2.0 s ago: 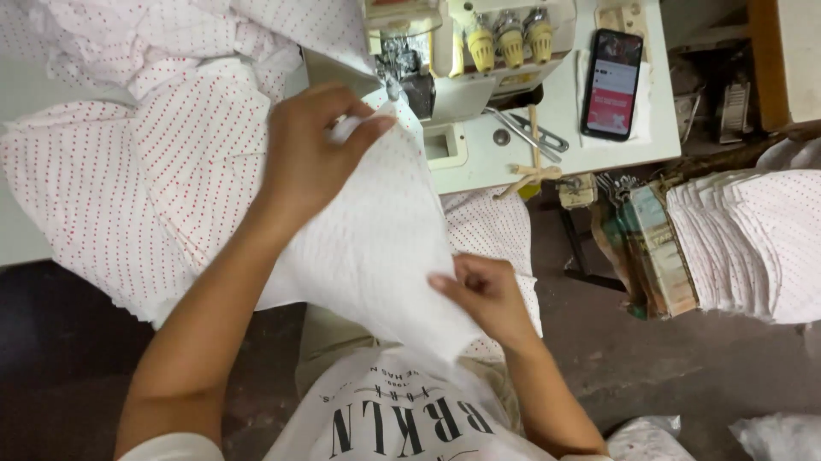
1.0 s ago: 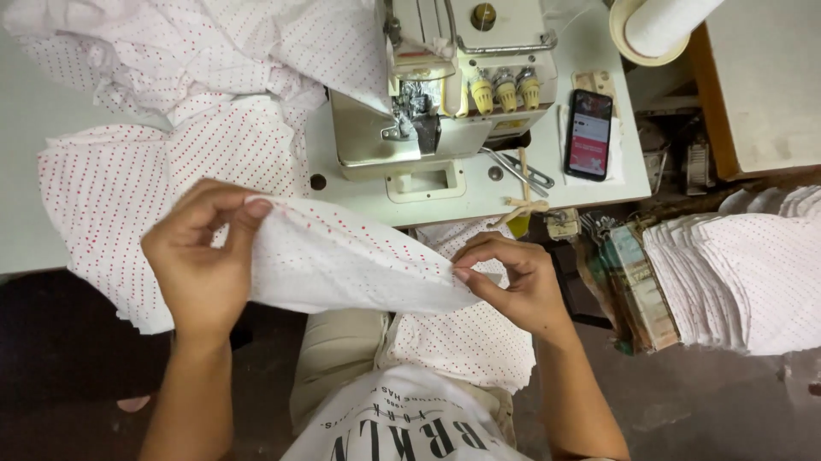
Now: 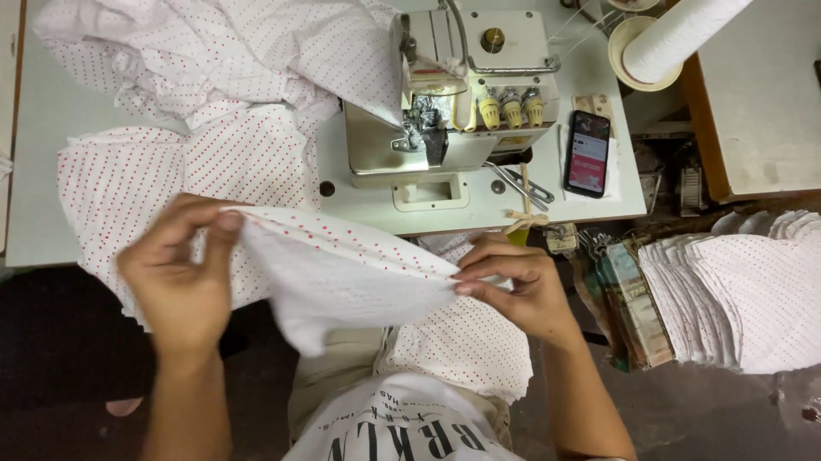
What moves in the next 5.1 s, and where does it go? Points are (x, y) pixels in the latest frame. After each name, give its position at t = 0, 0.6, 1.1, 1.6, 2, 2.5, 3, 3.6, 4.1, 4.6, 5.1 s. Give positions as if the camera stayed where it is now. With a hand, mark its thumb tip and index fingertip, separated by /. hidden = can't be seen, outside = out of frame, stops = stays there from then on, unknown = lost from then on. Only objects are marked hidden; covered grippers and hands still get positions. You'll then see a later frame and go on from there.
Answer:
white red-dotted fabric piece: (340, 275) (367, 298) (390, 177) (435, 174) (399, 148) (335, 134) (328, 82) (310, 29) stops
bundle of sewn dotted fabric: (180, 54) (180, 54) (180, 54) (180, 54) (180, 54) (180, 54) (180, 54) (155, 23) (147, 14) outside (134, 8)
left hand: (238, 214)/(230, 210) (242, 207)/(269, 211) (396, 139)/(386, 149) (430, 160)/(430, 139) (372, 124)/(347, 92) (410, 169)/(396, 123) (380, 82)/(360, 40) outside outside/(346, 30) outside (269, 36)/(252, 36)
right hand: (458, 292)/(457, 284) (472, 351)/(488, 338) (411, 210)/(424, 193) (451, 192)/(448, 192) (411, 190)/(411, 193) (413, 207)/(413, 210) (417, 158)/(414, 183) (427, 177)/(419, 196) (426, 180)/(423, 199) (424, 176)/(417, 192) (424, 175)/(416, 193)

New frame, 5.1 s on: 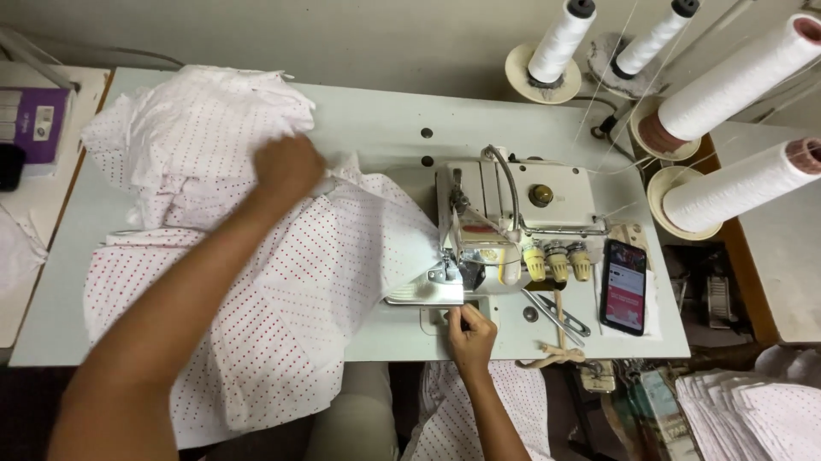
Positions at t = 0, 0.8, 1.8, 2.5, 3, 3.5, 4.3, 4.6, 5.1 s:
bundle of sewn dotted fabric: (199, 141) (224, 182) stops
white red-dotted fabric piece: hidden (274, 324) (368, 345) (347, 349) (347, 349) (347, 349) (439, 320) (329, 334) (367, 374)
white red-dotted fabric piece: hidden outside outside (483, 460) outside (555, 454) outside (424, 387) outside
left hand: (317, 160)/(301, 157) (313, 254)/(322, 251) (423, 262)/(413, 249) (423, 458)/outside (458, 415)/(460, 415) (546, 403)/(549, 397) (465, 314)/(454, 303) (453, 294)/(440, 281) (296, 408)/(294, 414)
right hand: (455, 305)/(445, 322) (456, 311)/(448, 328) (438, 388)/(434, 388) (506, 420)/(502, 414) outside/(520, 460) (590, 454)/(587, 450) (448, 446)/(441, 420) (442, 356)/(443, 351) outside

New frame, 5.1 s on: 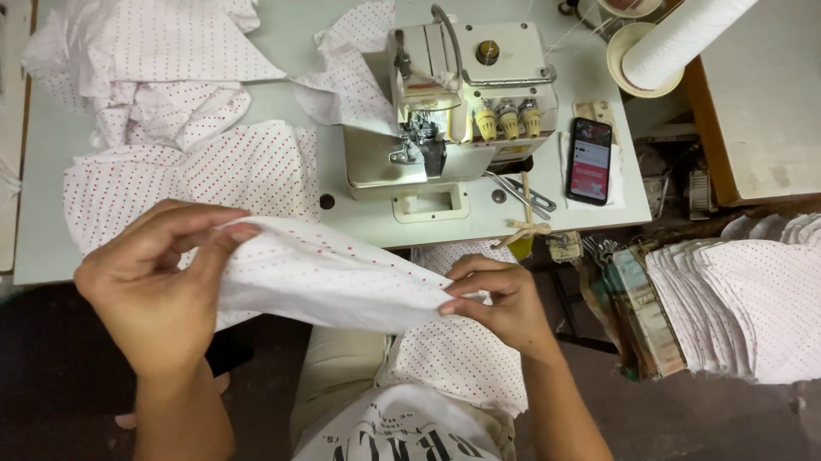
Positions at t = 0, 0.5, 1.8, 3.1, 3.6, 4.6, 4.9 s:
white red-dotted fabric piece: (340, 250) (313, 261) (339, 257) hidden hidden hidden hidden
white red-dotted fabric piece: (333, 282) (305, 281) (375, 190) (305, 129) (289, 72) (333, 81) (333, 81)
white red-dotted fabric piece: hidden hidden hidden hidden (251, 224) (172, 251) (217, 238)
left hand: (241, 216)/(237, 214) (182, 240)/(187, 238) (366, 169)/(337, 138) (336, 130)/(337, 126) (245, 84)/(237, 75) (269, 163)/(275, 163) (282, 166)/(288, 172)
right hand: (444, 312)/(445, 296) (445, 304)/(453, 301) (408, 199)/(410, 200) (451, 210)/(444, 228) (408, 266)/(405, 288) (301, 264)/(305, 248) (285, 221)/(304, 168)

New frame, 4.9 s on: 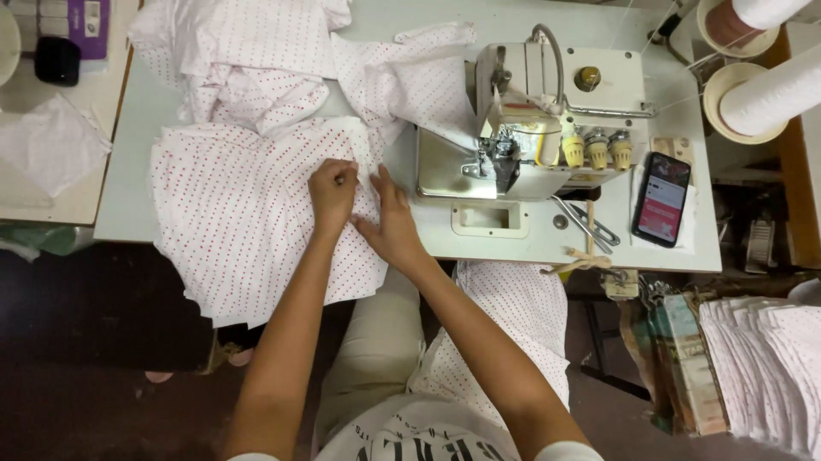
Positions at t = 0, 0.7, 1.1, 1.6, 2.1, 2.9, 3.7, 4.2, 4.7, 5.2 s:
white red-dotted fabric piece: (282, 224) (309, 240) (385, 265) (387, 245) (383, 246) (383, 246) (360, 237) (439, 254) (447, 290) (367, 328)
white red-dotted fabric piece: (507, 333) (507, 333) (507, 333) (507, 333) (516, 341) (568, 345) (459, 246) (485, 338) (447, 327) (434, 262)
left hand: (355, 164)/(358, 170) (401, 147)/(404, 153) (470, 196)/(474, 174) (457, 246)/(468, 227) (444, 367)/(435, 370) (458, 308)/(465, 311) (482, 182)/(469, 179) (372, 217)/(373, 214) (359, 262)/(370, 259) (461, 158)/(454, 161)
right hand: (353, 219)/(379, 170) (387, 274)/(381, 265) (473, 299)/(469, 294) (500, 308)/(494, 303) (534, 341)/(529, 335) (590, 423)/(551, 414) (471, 254)/(471, 248) (550, 339)/(555, 327) (542, 363)/(547, 356) (487, 270)/(502, 248)

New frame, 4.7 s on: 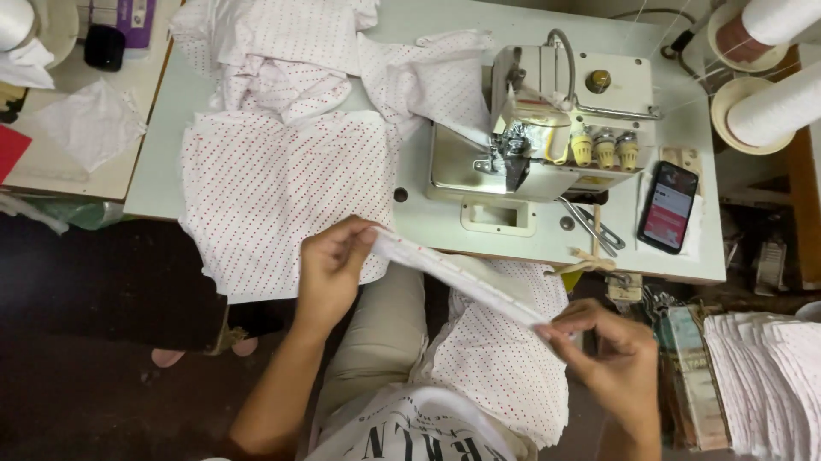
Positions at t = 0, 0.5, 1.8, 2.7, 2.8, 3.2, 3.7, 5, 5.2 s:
white red-dotted fabric piece: (455, 271) (376, 311) (407, 244) hidden hidden hidden hidden hidden hidden
white red-dotted fabric piece: (455, 282) (439, 247) (467, 191) (416, 137) (418, 129) (438, 125) (417, 58) (452, 77) (452, 77)
white red-dotted fabric piece: hidden hidden hidden hidden hidden hidden (335, 206) (384, 259) (405, 244)
left hand: (375, 234)/(385, 232) (475, 151)/(468, 154) (469, 125)/(461, 104) (477, 132)/(472, 98) (478, 117)/(467, 82) (434, 148)/(419, 116) (360, 62)/(355, 20) (479, 144)/(470, 142) (469, 151)/(461, 149)
right hand: (544, 339)/(548, 331) (494, 260)/(511, 240) (486, 226)/(491, 226) (494, 186)/(490, 200) (496, 182)/(495, 204) (516, 226)/(510, 247) (505, 249)/(501, 272) (442, 264)/(441, 266) (467, 265)/(465, 258)

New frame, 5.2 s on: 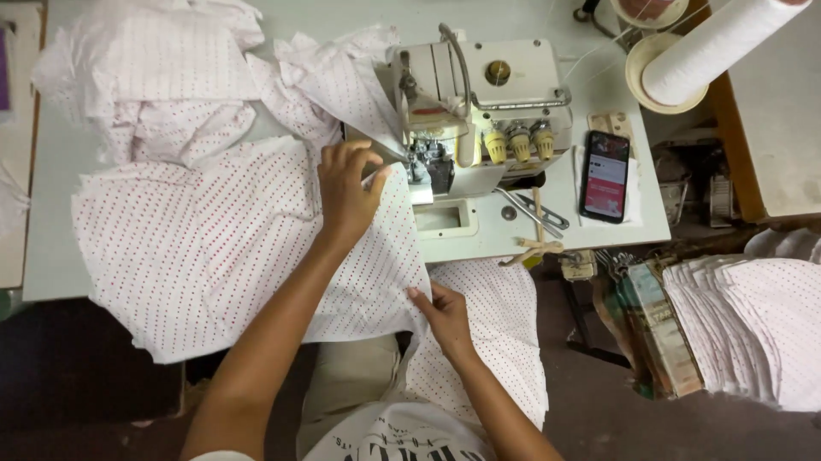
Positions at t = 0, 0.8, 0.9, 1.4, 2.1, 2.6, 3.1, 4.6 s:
white red-dotted fabric piece: (346, 269) (329, 259) (329, 259) (329, 259) (329, 259) (269, 262) (252, 279) (293, 314)
white red-dotted fabric piece: (488, 343) (488, 343) (471, 335) (478, 339) (467, 389) (386, 282) (378, 294) (351, 320)
left hand: (386, 166)/(377, 166) (413, 322)/(414, 323) (405, 369)/(418, 369) (420, 384)/(419, 371) (382, 339)/(381, 340) (420, 191)/(403, 175) (396, 222)/(399, 225) (381, 150)/(386, 144)
right hand: (406, 287)/(405, 278) (488, 312)/(481, 306) (502, 320)/(495, 316) (479, 364)/(475, 357) outside (431, 269)/(433, 261) (422, 300)/(423, 295) (435, 320)/(442, 301)

